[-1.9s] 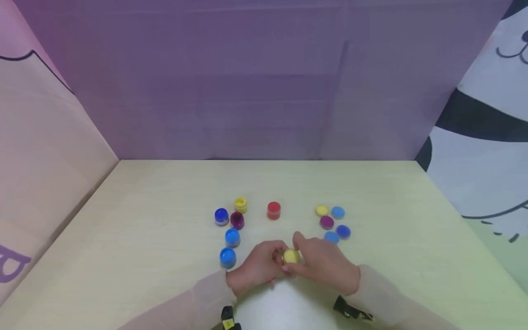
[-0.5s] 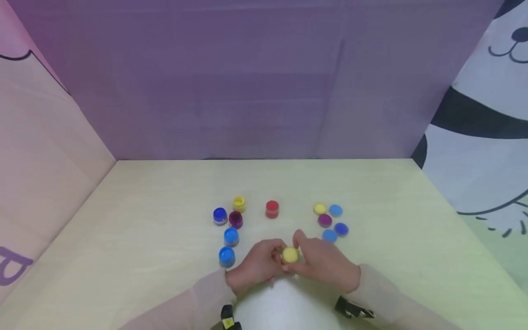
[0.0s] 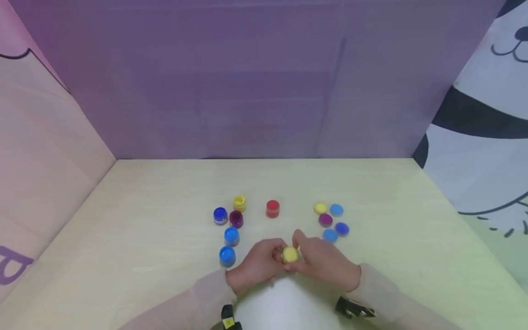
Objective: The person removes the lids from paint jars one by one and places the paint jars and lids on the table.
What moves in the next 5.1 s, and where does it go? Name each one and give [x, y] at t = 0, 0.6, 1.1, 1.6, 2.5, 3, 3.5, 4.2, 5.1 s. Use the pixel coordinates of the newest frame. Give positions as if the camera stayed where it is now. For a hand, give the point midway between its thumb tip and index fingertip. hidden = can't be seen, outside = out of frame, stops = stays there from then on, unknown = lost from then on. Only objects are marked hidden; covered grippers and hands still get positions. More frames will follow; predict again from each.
yellow paint jar: [290, 258] [291, 258] [290, 258] [290, 257] [290, 258] [289, 257] [290, 257] [290, 254] [271, 229]
yellow jar lid: [290, 254] [291, 254] [290, 254] [290, 253] [290, 253] [289, 253] [290, 253] [307, 240] [353, 217]
left hand: [293, 263] [296, 262] [294, 263] [295, 263] [295, 262] [293, 263] [293, 262] [295, 259] [277, 230]
right hand: [291, 258] [289, 257] [291, 259] [291, 257] [291, 256] [291, 258] [290, 256] [308, 242] [353, 219]

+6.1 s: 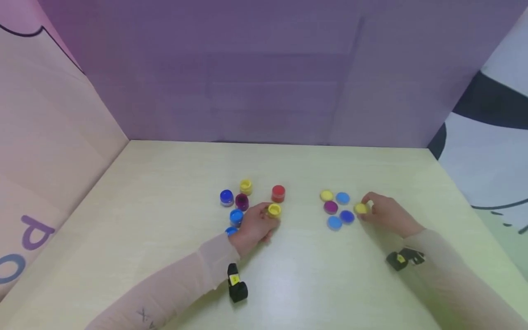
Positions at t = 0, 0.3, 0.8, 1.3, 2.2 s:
right hand: [360, 211] [360, 211] [329, 203] [286, 195] [284, 196]

